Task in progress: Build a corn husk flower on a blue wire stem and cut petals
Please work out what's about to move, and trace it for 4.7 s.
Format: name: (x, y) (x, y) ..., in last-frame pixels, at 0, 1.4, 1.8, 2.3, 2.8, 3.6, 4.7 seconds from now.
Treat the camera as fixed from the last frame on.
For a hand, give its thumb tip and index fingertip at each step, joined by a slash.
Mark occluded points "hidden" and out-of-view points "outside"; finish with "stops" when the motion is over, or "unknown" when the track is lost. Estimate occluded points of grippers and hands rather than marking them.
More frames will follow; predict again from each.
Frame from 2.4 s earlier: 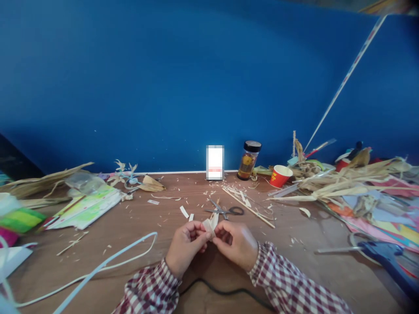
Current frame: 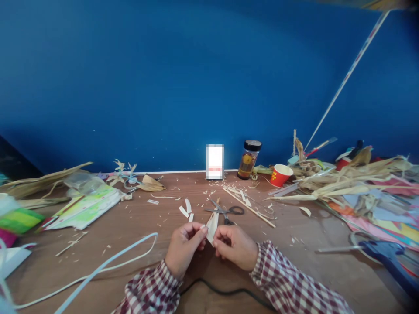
folded pale corn husk strip: (209, 234) (190, 226) (190, 226) (212, 230) (211, 233) stops
short pale corn husk piece: (188, 206) (188, 206) (188, 204) (177, 223) stops
left hand: (208, 228)/(207, 232) (185, 218)/(191, 210) (190, 217)/(192, 211) (211, 238)/(207, 230) (210, 235)/(209, 233) (209, 232)/(206, 232) (209, 231)/(205, 229)
right hand: (214, 242)/(214, 247) (217, 229)/(217, 236) (217, 228)/(217, 235) (218, 236)/(216, 219) (216, 232)/(214, 230) (217, 228)/(217, 228) (217, 228)/(218, 228)

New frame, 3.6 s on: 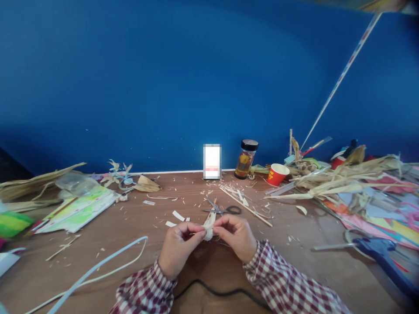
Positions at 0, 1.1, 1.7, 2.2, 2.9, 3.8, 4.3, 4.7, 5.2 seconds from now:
folded pale corn husk strip: (208, 234) (208, 234) (208, 233) (209, 233) (209, 232) (209, 233) (212, 237) (213, 240) (211, 243)
left hand: (206, 232)/(203, 232) (206, 232)/(202, 229) (206, 231)/(199, 224) (206, 232)/(200, 225) (210, 236)/(206, 226) (212, 237)/(208, 239) (217, 244)/(212, 249) (219, 252)/(211, 253) (217, 247)/(211, 250)
right hand: (214, 228)/(214, 228) (214, 228)/(215, 228) (215, 226)/(221, 218) (214, 228)/(218, 219) (214, 229)/(217, 219) (216, 223)/(213, 226) (212, 229)/(216, 236) (213, 229)/(218, 237) (209, 241)/(213, 240)

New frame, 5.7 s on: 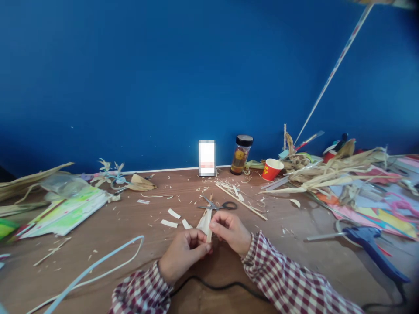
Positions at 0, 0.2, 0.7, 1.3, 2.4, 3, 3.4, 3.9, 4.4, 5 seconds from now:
black-handled scissors: (217, 207) (217, 207) (218, 211) (217, 210) (223, 204) (201, 240) stops
folded pale corn husk strip: (209, 235) (211, 234) (209, 241) (184, 215) (175, 210) stops
left hand: (216, 248)/(209, 247) (213, 241)/(211, 238) (211, 237)/(206, 243) (186, 214)/(185, 218) (179, 214)/(177, 211) (177, 212)/(174, 213) stops
right hand: (209, 224)/(213, 229) (210, 224)/(214, 229) (219, 210)/(220, 215) (226, 215)/(227, 217) (218, 216)/(217, 198) (216, 243)/(198, 247) stops

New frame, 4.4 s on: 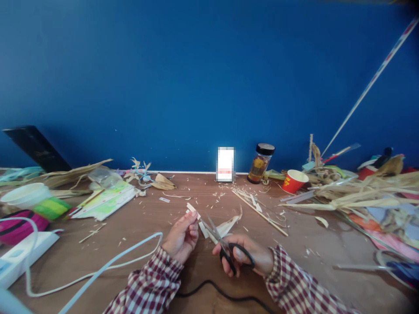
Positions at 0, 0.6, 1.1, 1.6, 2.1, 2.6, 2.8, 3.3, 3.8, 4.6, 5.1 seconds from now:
black-handled scissors: (223, 244) (223, 244) (223, 244) (224, 243) (225, 243) (226, 242) (228, 239) (242, 215) (242, 214) (242, 217) (243, 219)
folded pale corn husk strip: (194, 211) (194, 211) (194, 211) (193, 211) (193, 212) (193, 212) (192, 211) (200, 214) (205, 218) stops
left hand: (196, 215)/(194, 215) (196, 216)/(194, 215) (198, 215)/(194, 216) (199, 215)/(194, 218) (200, 214)/(194, 218) (200, 214)/(195, 218) (197, 213)/(193, 215) (203, 217)/(201, 218) (209, 222)/(205, 223) (210, 223)/(205, 223) (212, 225)/(207, 222)
right hand: (235, 252)/(215, 253) (236, 251)/(215, 253) (236, 248)/(215, 253) (235, 245)/(215, 254) (235, 245)/(217, 254) (234, 246)/(220, 256) (234, 243)/(222, 244) (242, 227)/(241, 208) (246, 220)/(246, 216) (249, 225)/(246, 212) (250, 226)/(244, 212)

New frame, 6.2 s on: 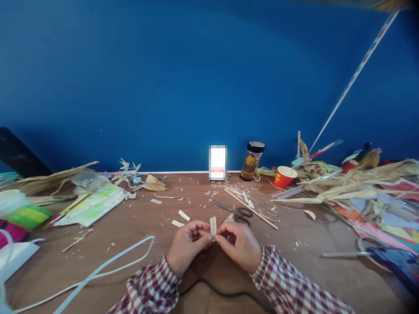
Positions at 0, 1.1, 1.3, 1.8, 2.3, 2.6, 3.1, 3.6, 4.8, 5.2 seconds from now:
black-handled scissors: (236, 212) (236, 212) (236, 212) (236, 212) (238, 212) (236, 213) (256, 223) (237, 242) (204, 248) (213, 242)
tied fan-shaped corn husk bundle: (228, 222) (228, 222) (228, 222) (228, 222) (228, 222) (228, 222) (228, 222) (228, 222) (228, 222) (236, 227)
folded pale corn husk strip: (213, 228) (213, 231) (212, 230) (209, 228) (211, 228) (211, 232) (178, 243) hidden hidden hidden
left hand: (215, 237)/(210, 230) (215, 239)/(210, 231) (214, 238)/(209, 230) (212, 230)/(208, 229) (213, 232)/(210, 229) (211, 230)/(210, 226) (175, 211)/(175, 207) (185, 215)/(181, 210) (166, 212)/(170, 205) (198, 217)/(199, 215)
right hand: (217, 237)/(218, 239) (229, 219)/(228, 225) (238, 208)/(239, 214) (244, 203)/(240, 199) (245, 215)/(243, 213) (242, 218)/(242, 217) (253, 219)/(252, 223) (234, 258)/(228, 237) (207, 248)/(201, 249) (225, 239)/(211, 243)

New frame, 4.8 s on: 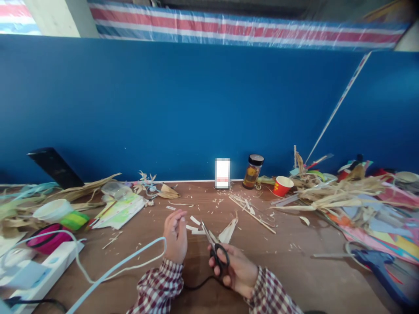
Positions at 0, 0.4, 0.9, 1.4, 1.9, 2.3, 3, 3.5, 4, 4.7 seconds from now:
tied fan-shaped corn husk bundle: (228, 232) (238, 231) (252, 238) stops
left hand: (183, 218)/(185, 212) (208, 222)/(208, 220) (204, 223)/(206, 230) (204, 225)/(205, 231) (195, 221)/(197, 228) (201, 222)/(204, 225) (203, 223)/(204, 226) (203, 223)/(204, 227) (203, 224)/(203, 228) (202, 222)/(201, 223)
right hand: (216, 247)/(211, 248) (230, 240)/(219, 244) (223, 248)/(215, 250) (222, 249)/(216, 252) (228, 246)/(219, 250) (225, 249)/(217, 251) (221, 252)/(215, 252) (219, 255)/(214, 253) (225, 257)/(217, 250) (230, 247)/(219, 247)

